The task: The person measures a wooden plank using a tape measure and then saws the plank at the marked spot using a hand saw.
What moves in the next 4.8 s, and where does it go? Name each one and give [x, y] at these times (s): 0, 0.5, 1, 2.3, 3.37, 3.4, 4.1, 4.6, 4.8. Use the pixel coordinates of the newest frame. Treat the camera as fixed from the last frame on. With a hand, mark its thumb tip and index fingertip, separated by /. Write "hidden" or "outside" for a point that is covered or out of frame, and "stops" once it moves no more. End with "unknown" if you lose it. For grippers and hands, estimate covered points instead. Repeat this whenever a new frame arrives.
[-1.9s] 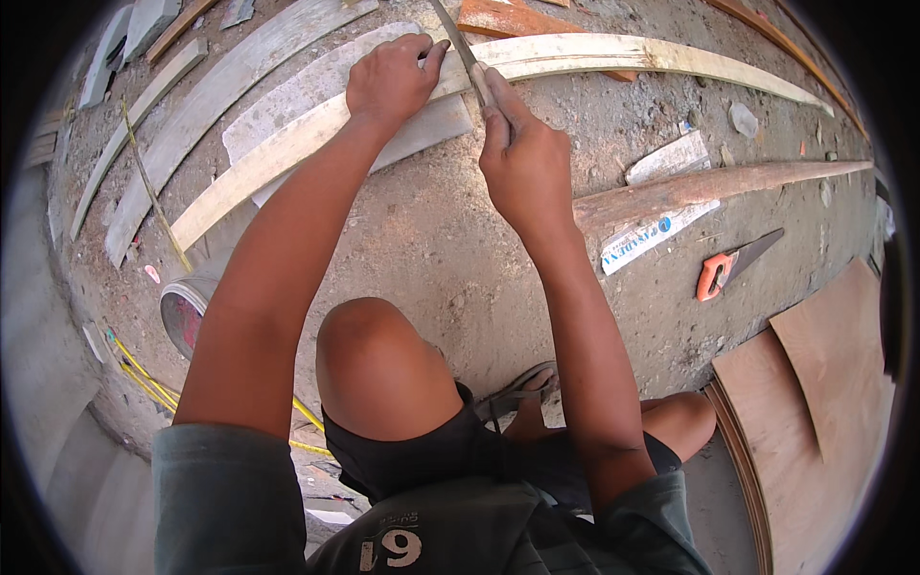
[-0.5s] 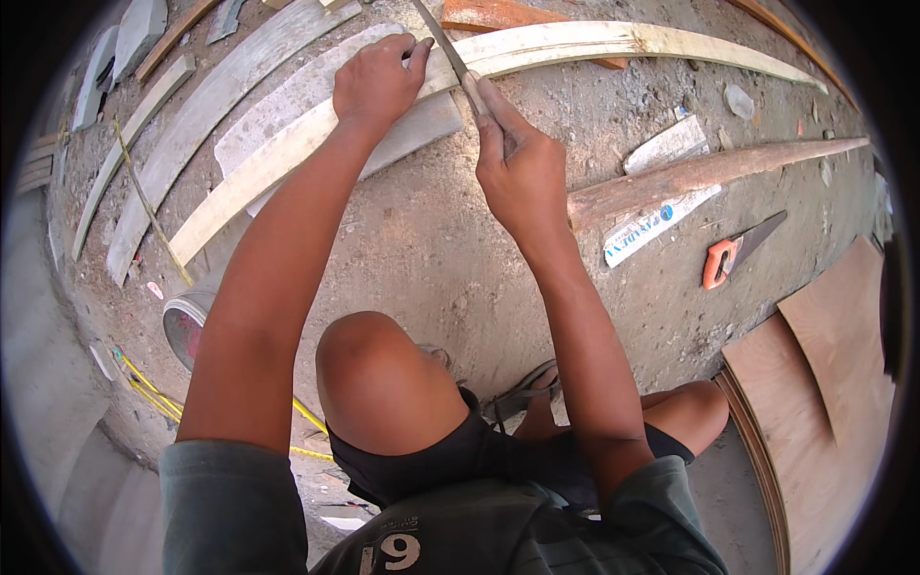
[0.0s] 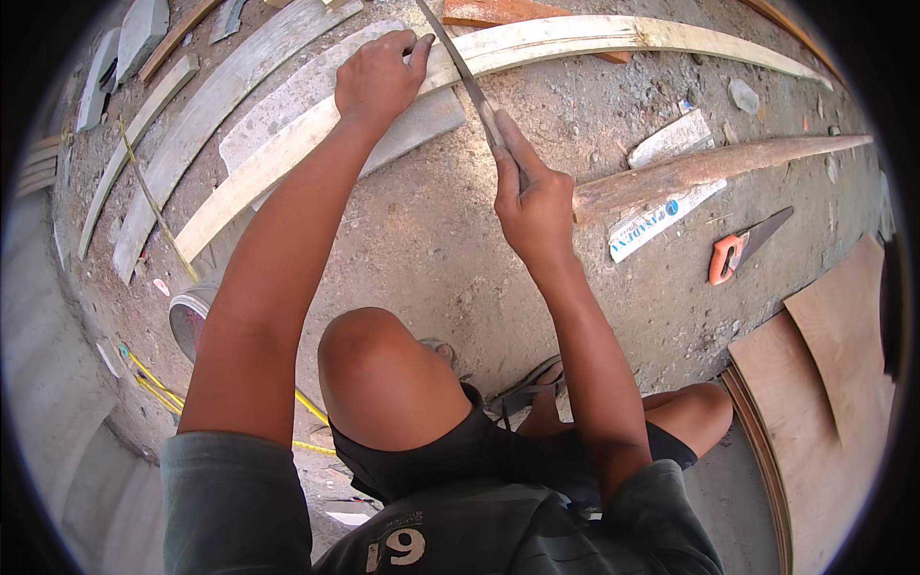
hand saw with wooden handle: [469, 83] [483, 136] [493, 165] [460, 106] [508, 198] [496, 177] [462, 89] [530, 201] [553, 163]
short pale wooden plank piece: [290, 144] [285, 149] [283, 150] [289, 153] [287, 153] [284, 153] [300, 140] [302, 139] [308, 139]
right hand: [506, 173]/[507, 130] [521, 225]/[524, 186] [526, 247]/[528, 205] [521, 201]/[518, 155] [537, 273]/[539, 237] [531, 255]/[533, 218] [505, 182]/[505, 138] [556, 308]/[569, 268] [584, 284]/[600, 242]

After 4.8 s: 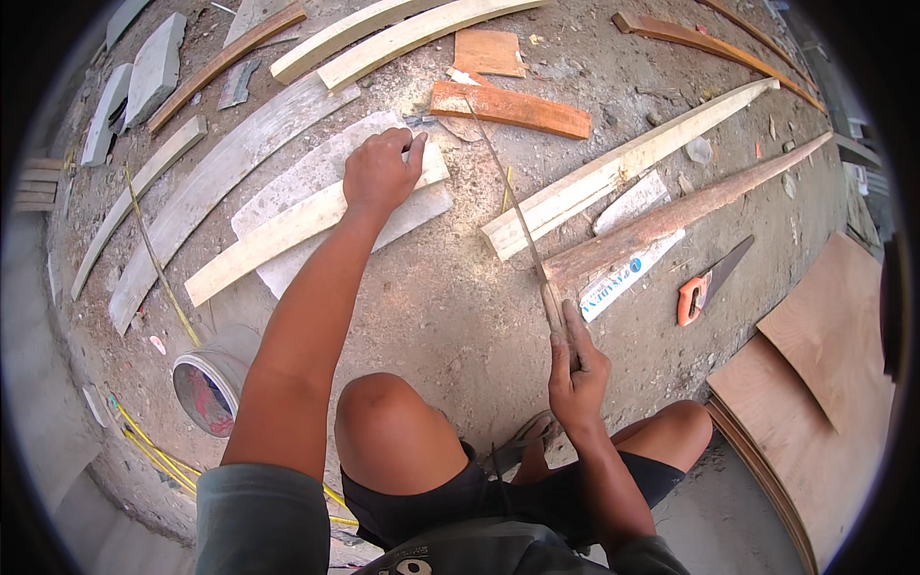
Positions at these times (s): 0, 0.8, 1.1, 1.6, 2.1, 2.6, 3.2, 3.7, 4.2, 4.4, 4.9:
hand saw with wooden handle: [529, 241] [661, 267] [653, 267] [664, 269] [666, 258] [631, 293] stops
long pale wooden plank: [621, 165] [621, 165] [621, 165] [621, 165] [631, 141] [488, 186] [461, 172] [392, 180] [358, 205] stops
short pale wooden plank piece: [313, 216] [312, 219] [320, 225] [435, 23] [423, 75] stops
yellow tape measure: [165, 287] [165, 287] [165, 287] [165, 287] [165, 287] [165, 287] [165, 287] [160, 294] [155, 315] [166, 346] [182, 331]
left hand: [425, 137]/[406, 151] [423, 140]/[405, 142] [355, 230]/[348, 173] [559, 84]/[537, 34] [519, 231]/[505, 188] [269, 341]/[268, 289] [187, 294]/[182, 289] [167, 318]/[177, 339] [181, 308]/[187, 312] [167, 336]/[168, 328] [195, 392]/[199, 383]
right hand: [561, 340]/[572, 303] [615, 320]/[631, 295] [600, 310]/[613, 288] [612, 276]/[622, 264] [619, 266]/[624, 253] [574, 184]/[557, 126] [543, 170]/[524, 122] [635, 249]/[641, 235] [651, 251]/[655, 236] [654, 248]/[658, 233] [652, 244]/[655, 233]

